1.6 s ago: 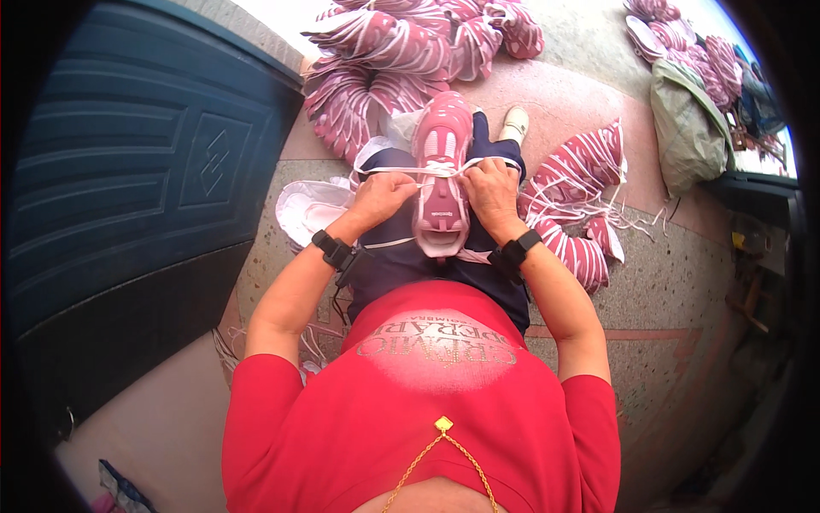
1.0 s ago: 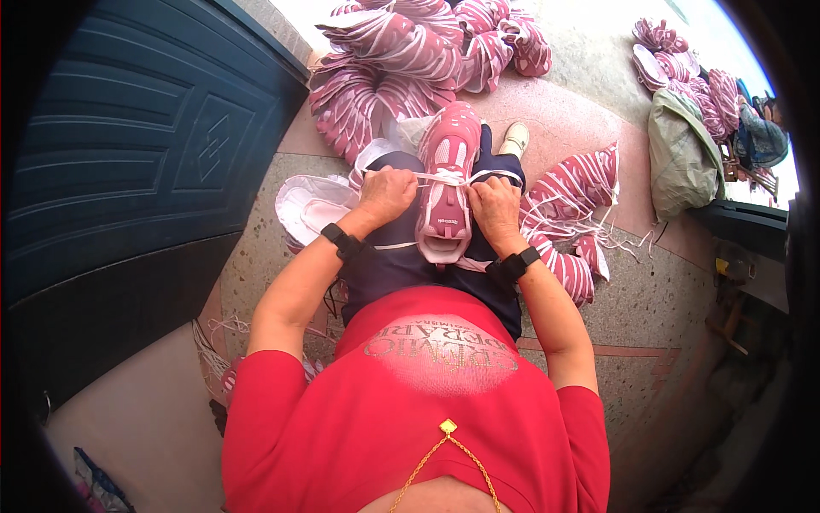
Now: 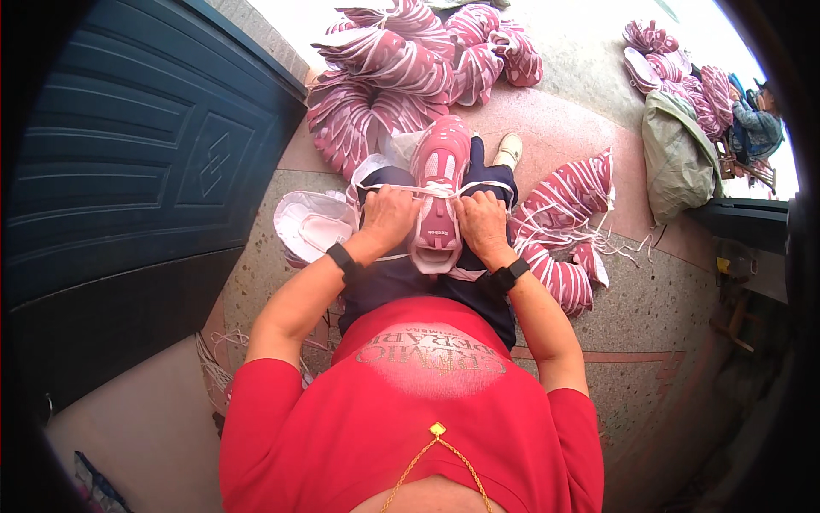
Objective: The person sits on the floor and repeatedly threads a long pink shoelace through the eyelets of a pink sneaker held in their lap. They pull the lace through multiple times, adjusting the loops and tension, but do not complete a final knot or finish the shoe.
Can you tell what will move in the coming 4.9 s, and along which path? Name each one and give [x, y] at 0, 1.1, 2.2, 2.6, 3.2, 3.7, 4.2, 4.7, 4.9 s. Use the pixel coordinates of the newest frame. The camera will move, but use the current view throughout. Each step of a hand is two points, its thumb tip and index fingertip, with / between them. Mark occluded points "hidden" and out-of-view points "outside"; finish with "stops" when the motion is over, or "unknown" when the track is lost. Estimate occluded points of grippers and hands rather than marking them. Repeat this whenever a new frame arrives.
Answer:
left hand: [419, 206]/[406, 203] [435, 199]/[431, 193] [429, 174]/[431, 161] [414, 184]/[420, 165] [428, 176]/[431, 173] [230, 112]/[224, 124] [355, 156]/[361, 168] [407, 206]/[409, 207] [406, 204]/[402, 203]

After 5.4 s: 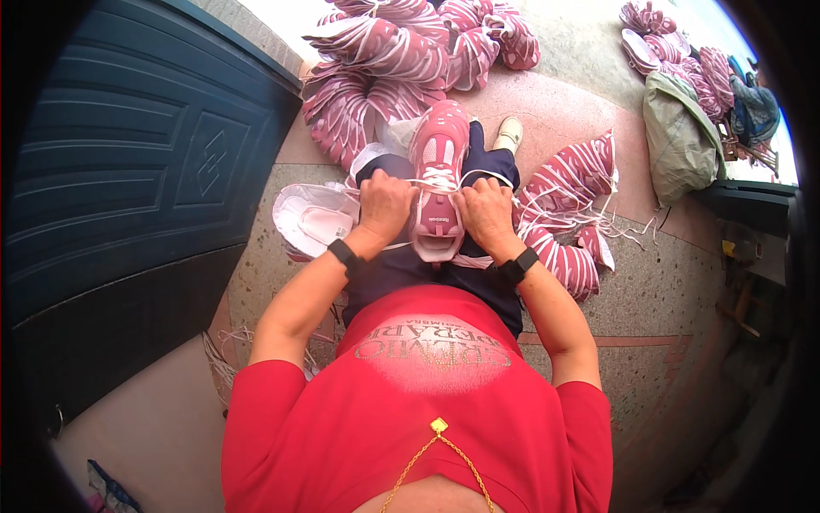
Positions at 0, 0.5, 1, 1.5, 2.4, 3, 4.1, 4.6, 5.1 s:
left hand: [418, 194]/[408, 191] [437, 191]/[431, 182] [454, 157]/[449, 151] [433, 175]/[434, 156] [417, 176]/[410, 185] [432, 176]/[426, 175] [442, 194]/[441, 193] [176, 85]/[178, 96] [404, 172]/[409, 179]

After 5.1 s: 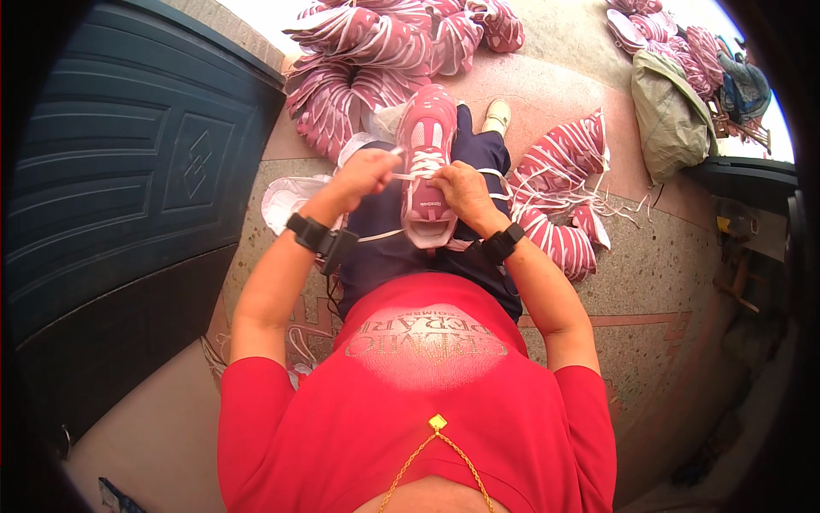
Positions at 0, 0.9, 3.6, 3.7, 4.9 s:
left hand: [392, 158]/[397, 165] [410, 157]/[412, 175] [375, 146]/[380, 152] [385, 150]/[389, 157] [419, 190]/[424, 184]
right hand: [436, 182]/[440, 175] [433, 158]/[431, 165] [452, 180]/[451, 172] [446, 178]/[445, 170] [430, 172]/[424, 169]

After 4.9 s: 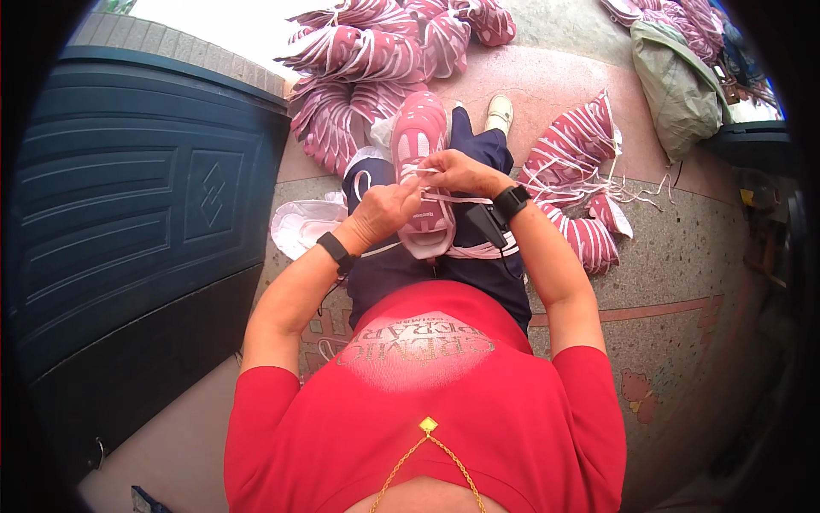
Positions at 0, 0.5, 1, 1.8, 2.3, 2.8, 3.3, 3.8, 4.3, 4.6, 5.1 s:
left hand: [411, 202]/[415, 195] [419, 173]/[417, 157] [424, 157]/[417, 153] [405, 195]/[406, 188] [394, 178]/[392, 176] [159, 177]/[164, 175] [380, 208]/[386, 204] [386, 200]/[389, 194] [390, 200]/[390, 200] [396, 192]/[393, 195] [404, 195]/[393, 198]
right hand: [422, 182]/[417, 179] [432, 182]/[426, 171] [439, 174]/[441, 164] [423, 176]/[418, 171] [433, 179]/[429, 174] [426, 184]/[431, 172] [456, 206]/[457, 209] [458, 191]/[459, 185] [448, 194]/[448, 185] [446, 191]/[453, 191] [443, 196]/[453, 195]

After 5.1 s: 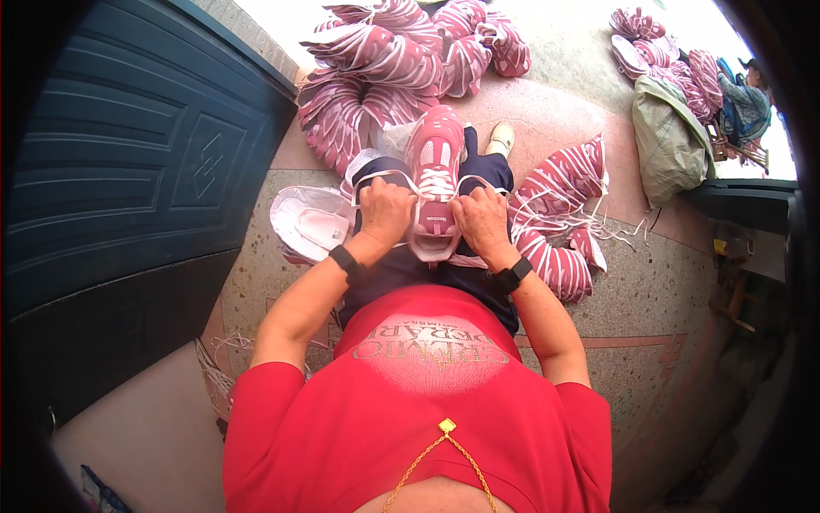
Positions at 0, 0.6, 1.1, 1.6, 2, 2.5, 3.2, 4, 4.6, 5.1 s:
pale pink shoelace: [436, 183] [444, 192] [441, 190] [449, 193] [436, 186] stops
left hand: [417, 198]/[405, 200] [455, 165]/[455, 155] [474, 173]/[473, 146] [429, 196]/[422, 186] [415, 187]/[414, 188] [405, 179]/[405, 178] [243, 108]/[241, 113] [400, 209]/[396, 207] [411, 204]/[407, 206] [413, 219]/[407, 211]
right hand: [454, 205]/[462, 206] [460, 207]/[461, 200] [457, 206]/[452, 198] [705, 185]/[698, 193] [429, 215]/[433, 213] [470, 153]/[482, 172] [652, 148]/[634, 156] [458, 209]/[455, 207] [460, 207]/[466, 208] [458, 215]/[462, 209]

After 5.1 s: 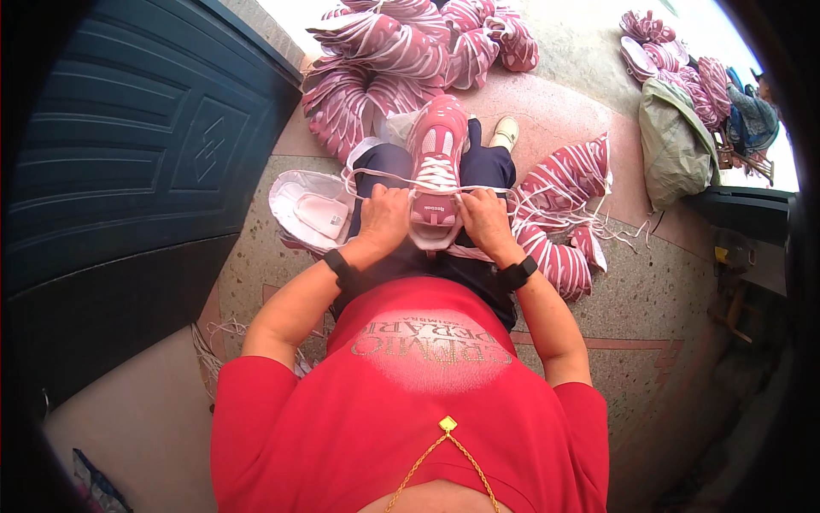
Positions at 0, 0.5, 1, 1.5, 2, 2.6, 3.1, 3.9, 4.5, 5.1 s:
pale pink shoelace: [437, 176] [453, 190] [456, 194] [434, 176] [436, 179] [452, 182] [441, 177] stops
left hand: [412, 207]/[406, 199] [475, 184]/[480, 155] [463, 169]/[458, 164] [395, 187]/[394, 185] [400, 180]/[396, 173] [455, 145]/[465, 143] [340, 82]/[353, 89] [373, 182]/[372, 180] [411, 198]/[406, 200] [413, 206]/[415, 199]
right hand: [458, 205]/[462, 199] [461, 209]/[454, 197] [558, 172]/[554, 162] [435, 203]/[437, 204] [483, 179]/[490, 194] [605, 122]/[594, 142] [614, 139]/[603, 148] [460, 205]/[460, 203] [461, 203]/[468, 203] [464, 210]/[460, 205]

